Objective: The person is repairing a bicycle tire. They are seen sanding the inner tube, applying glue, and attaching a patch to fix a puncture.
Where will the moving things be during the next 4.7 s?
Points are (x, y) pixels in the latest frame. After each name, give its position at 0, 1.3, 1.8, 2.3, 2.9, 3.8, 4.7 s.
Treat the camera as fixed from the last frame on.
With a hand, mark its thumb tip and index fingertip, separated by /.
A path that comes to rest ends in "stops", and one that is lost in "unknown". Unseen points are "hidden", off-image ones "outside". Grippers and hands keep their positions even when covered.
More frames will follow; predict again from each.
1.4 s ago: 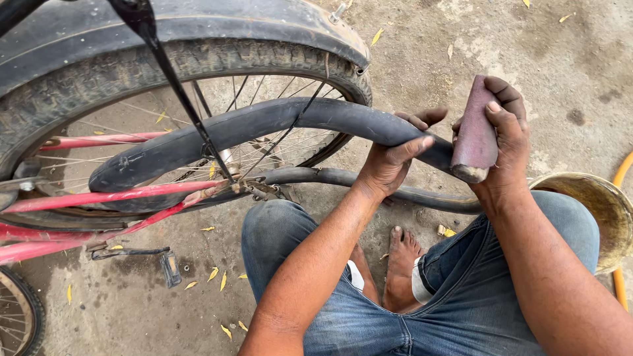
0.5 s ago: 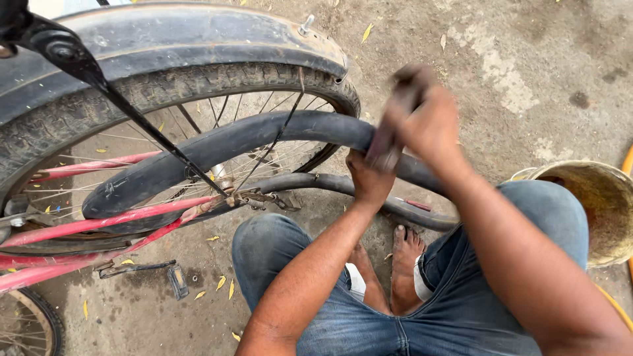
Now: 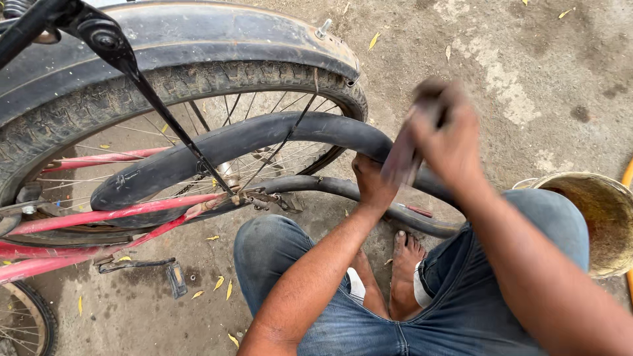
maroon sandpaper-wrapped block: (408, 146) (408, 135) (411, 149) (388, 183) (409, 150) (389, 166) (421, 123)
black bicycle inner tube: (334, 129) (326, 122) (328, 122) (319, 122) (327, 121) (321, 120) (332, 120)
left hand: (397, 148)/(398, 152) (414, 146)/(394, 141) (417, 151)/(407, 153) (397, 138)/(404, 142) (416, 143)/(406, 151) (389, 141)/(393, 128) (415, 148)/(404, 144)
right hand: (408, 117)/(416, 93) (412, 112)/(416, 88) (409, 121)/(413, 98) (392, 140)/(394, 113) (402, 127)/(406, 102) (390, 139)/(390, 115) (419, 102)/(425, 79)

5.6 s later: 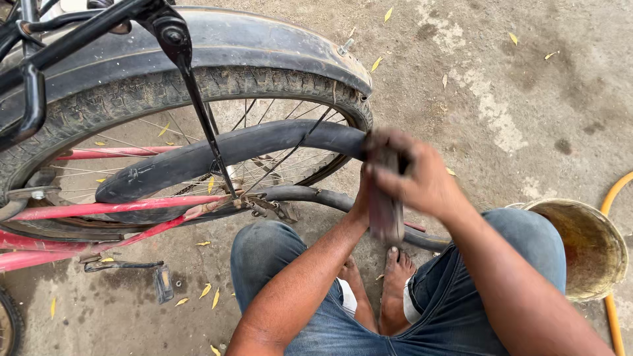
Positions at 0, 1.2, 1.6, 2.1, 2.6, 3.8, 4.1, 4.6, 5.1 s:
maroon sandpaper-wrapped block: (385, 196) (405, 140) (411, 136) (404, 182) (390, 183) (415, 140) (388, 187) (416, 143) (391, 196)
left hand: (395, 169)/(397, 151) (413, 173)/(403, 160) (410, 171)/(401, 161) (411, 173)/(403, 158) (370, 152)/(400, 151) (414, 169)/(406, 156) (391, 159)/(404, 150) (409, 173)/(401, 158) (399, 164)/(405, 150)
right hand: (384, 159)/(380, 137) (408, 123)/(410, 101) (413, 121)/(416, 101) (399, 149)/(395, 126) (393, 154)/(391, 124) (413, 127)/(415, 106) (390, 158)/(387, 132) (412, 128)/(414, 110) (388, 158)/(386, 132)

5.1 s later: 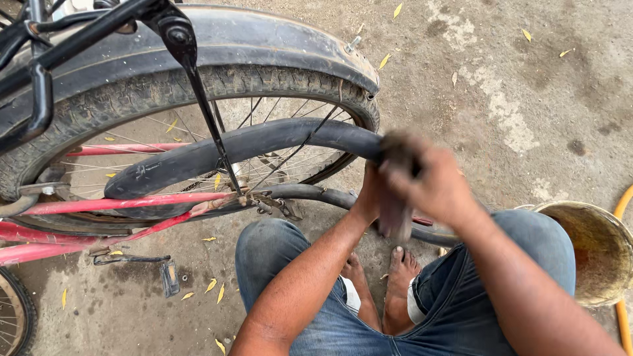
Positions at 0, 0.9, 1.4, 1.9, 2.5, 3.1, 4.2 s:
maroon sandpaper-wrapped block: (397, 196) (417, 144) (412, 157) (376, 199) (409, 148) (388, 166) (389, 176)
left hand: (405, 164)/(412, 149) (396, 165)/(404, 155) (416, 172)/(402, 163) (398, 170)/(407, 164) (410, 166)/(404, 163) (410, 171)/(398, 153) (412, 164)/(406, 149)
right hand: (394, 157)/(392, 131) (413, 130)/(417, 109) (415, 129)/(421, 110) (390, 152)/(390, 131) (406, 128)/(412, 108) (394, 142)/(397, 120) (396, 147)/(400, 129)

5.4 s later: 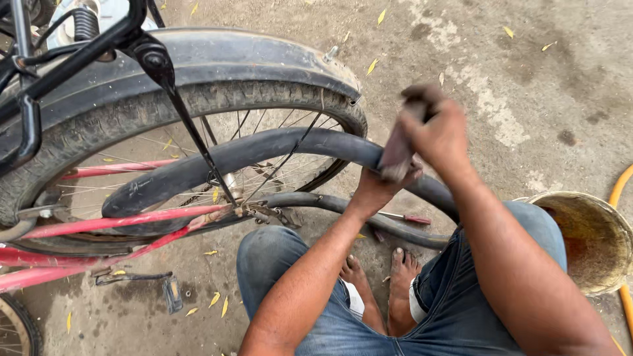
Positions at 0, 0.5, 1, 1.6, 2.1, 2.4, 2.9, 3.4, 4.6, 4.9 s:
maroon sandpaper-wrapped block: (401, 143) (403, 163) (381, 200) (402, 159) (377, 188) (385, 203) (403, 141) (411, 167) (396, 202) (406, 200)
left hand: (411, 177)/(413, 163) (416, 184)/(413, 161) (408, 175)/(400, 169) (410, 182)/(413, 165) (396, 172)/(405, 163) (406, 197)/(414, 168) (408, 197)/(406, 174) (411, 196)/(412, 163) (417, 194)/(418, 167) (413, 192)/(415, 168)
right hand: (397, 131)/(398, 108) (404, 131)/(403, 112) (387, 151)/(381, 129) (402, 126)/(398, 111) (382, 143)/(377, 126) (383, 147)/(378, 130) (411, 124)/(408, 110) (409, 135)/(405, 123) (402, 145)/(395, 130) (401, 142)/(396, 128)

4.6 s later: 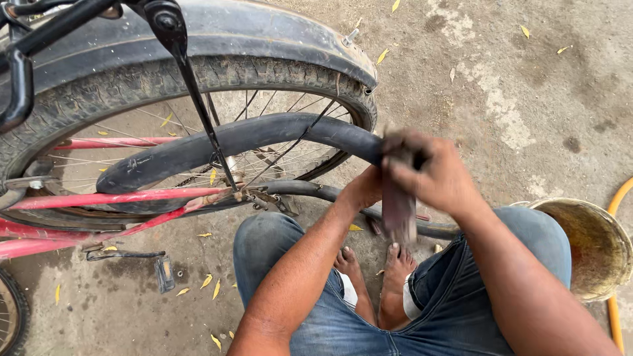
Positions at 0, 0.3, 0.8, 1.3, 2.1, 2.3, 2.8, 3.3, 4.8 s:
maroon sandpaper-wrapped block: (399, 198) (409, 196) (405, 156) (423, 136) (395, 174) (403, 130) (400, 167) (391, 158) (405, 135)
right hand: (410, 140)/(404, 124) (409, 137)/(406, 122) (415, 128)/(410, 112) (426, 112)/(427, 102) (395, 124)/(394, 113) (403, 114)/(400, 103) (399, 121)/(396, 113) (397, 124)/(395, 115) (415, 113)/(412, 103)

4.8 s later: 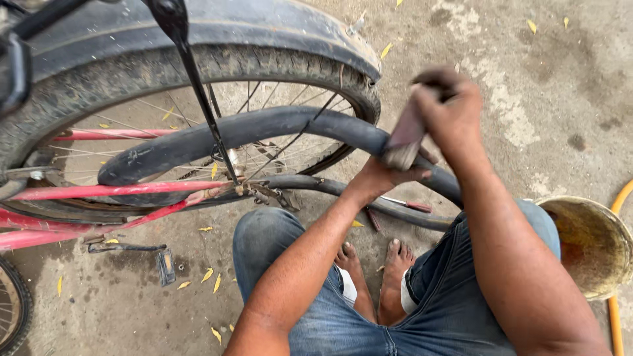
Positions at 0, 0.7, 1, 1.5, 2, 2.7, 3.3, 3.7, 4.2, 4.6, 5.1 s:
maroon sandpaper-wrapped block: (408, 131) (394, 157) (378, 185) (401, 123) (407, 138) (411, 123) (369, 185) (380, 178) (418, 129) (416, 123) (398, 173)
left hand: (425, 181)/(421, 162) (422, 160)/(406, 143) (412, 160)/(405, 154) (409, 152)/(394, 156) (417, 149)/(400, 146) (408, 150)/(382, 142) (404, 156)/(401, 151) (414, 156)/(404, 147) (413, 157)/(382, 143) (409, 156)/(402, 144) (405, 148)/(411, 146)
right hand: (418, 108)/(416, 97) (404, 123)/(401, 111) (394, 130)/(392, 118) (415, 100)/(414, 92) (413, 106)/(414, 97) (415, 100)/(416, 91) (393, 131)/(393, 117) (405, 125)/(404, 115) (425, 106)/(426, 98) (417, 101)/(416, 92) (409, 120)/(405, 110)

